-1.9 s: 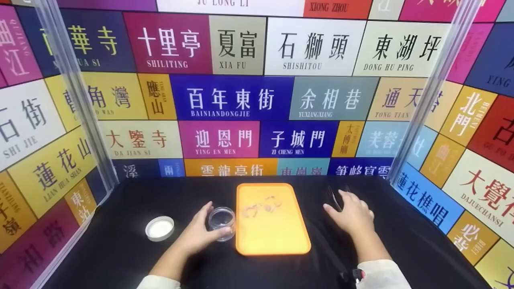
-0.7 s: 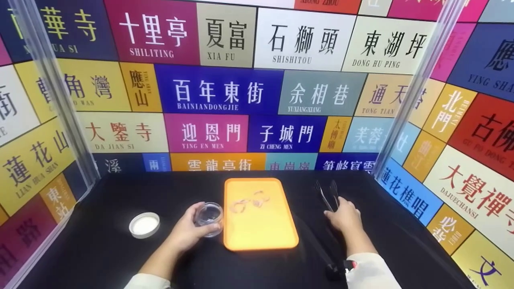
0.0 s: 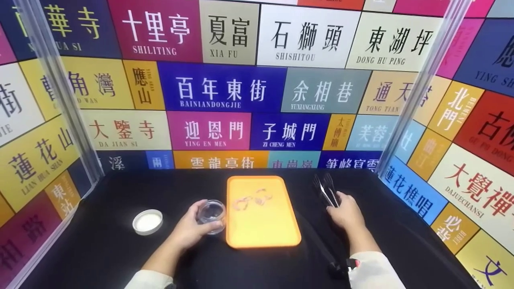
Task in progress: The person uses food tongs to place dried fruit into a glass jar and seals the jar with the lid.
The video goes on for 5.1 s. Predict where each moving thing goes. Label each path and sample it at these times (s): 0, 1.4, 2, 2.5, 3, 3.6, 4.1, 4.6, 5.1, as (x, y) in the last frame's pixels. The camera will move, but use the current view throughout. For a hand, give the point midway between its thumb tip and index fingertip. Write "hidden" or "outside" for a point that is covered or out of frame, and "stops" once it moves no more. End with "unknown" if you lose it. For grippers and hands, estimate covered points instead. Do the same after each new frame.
metal food tongs: (328, 191) (290, 197) (288, 200) (288, 199) (275, 193) (252, 201) (240, 210) (240, 209) (252, 201)
right hand: (339, 195) (303, 198) (299, 203) (299, 202) (288, 197) (264, 203) (253, 212) (254, 210) (265, 203)

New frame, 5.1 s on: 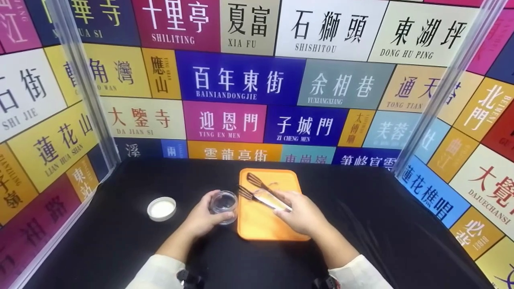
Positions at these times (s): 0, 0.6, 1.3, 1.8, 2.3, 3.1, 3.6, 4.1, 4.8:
metal food tongs: (265, 193) (287, 191) (295, 195) (296, 195) (296, 196) (294, 192) (288, 187) (269, 191) (263, 196)
right hand: (278, 196) (302, 194) (309, 199) (309, 199) (309, 200) (306, 195) (300, 191) (283, 194) (275, 198)

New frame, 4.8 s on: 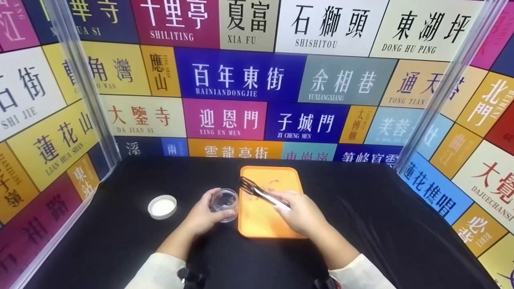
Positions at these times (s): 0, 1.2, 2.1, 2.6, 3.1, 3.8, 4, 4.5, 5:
metal food tongs: (264, 193) (271, 192) (286, 191) (287, 193) (289, 194) (286, 189) (283, 187) (269, 189) (255, 196)
small dried fruit piece: hidden hidden hidden hidden (273, 190) (270, 184) (267, 182) (249, 182) (232, 187)
right hand: (276, 195) (284, 195) (301, 195) (301, 198) (301, 198) (299, 193) (297, 192) (282, 193) (270, 199)

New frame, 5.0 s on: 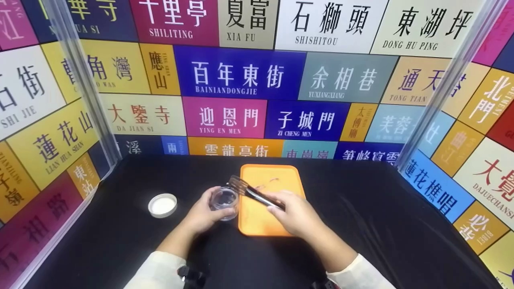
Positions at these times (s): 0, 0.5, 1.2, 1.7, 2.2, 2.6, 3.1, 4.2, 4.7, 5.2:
metal food tongs: (255, 194) (253, 196) (259, 190) (272, 184) (279, 180) (285, 178) (289, 181) (290, 187) (289, 181) (280, 178)
thin dried fruit strip: (274, 179) (274, 179) (274, 179) hidden hidden hidden hidden (275, 179) (273, 175) (261, 171)
right hand: (270, 197) (267, 200) (273, 194) (285, 188) (294, 184) (300, 181) (302, 184) (301, 190) (301, 185) (292, 183)

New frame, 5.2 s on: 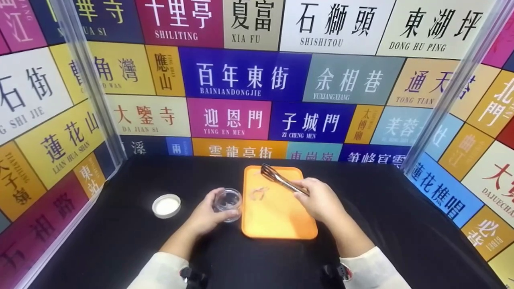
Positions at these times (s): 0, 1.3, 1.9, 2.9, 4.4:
metal food tongs: (284, 181) (262, 190) (274, 186) (281, 196) (282, 187)
right hand: (296, 185) (276, 193) (290, 190) (295, 200) (296, 191)

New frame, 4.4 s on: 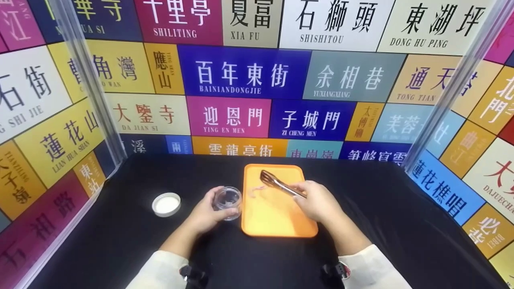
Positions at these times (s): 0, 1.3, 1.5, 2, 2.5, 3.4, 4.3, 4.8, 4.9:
metal food tongs: (282, 185) (255, 196) (254, 194) (269, 184) (279, 187) (281, 193) stops
pinkish dried fruit slice: (264, 180) (231, 189) hidden hidden hidden hidden hidden hidden hidden
right hand: (296, 189) (269, 196) (269, 196) (283, 187) (295, 191) (296, 197) stops

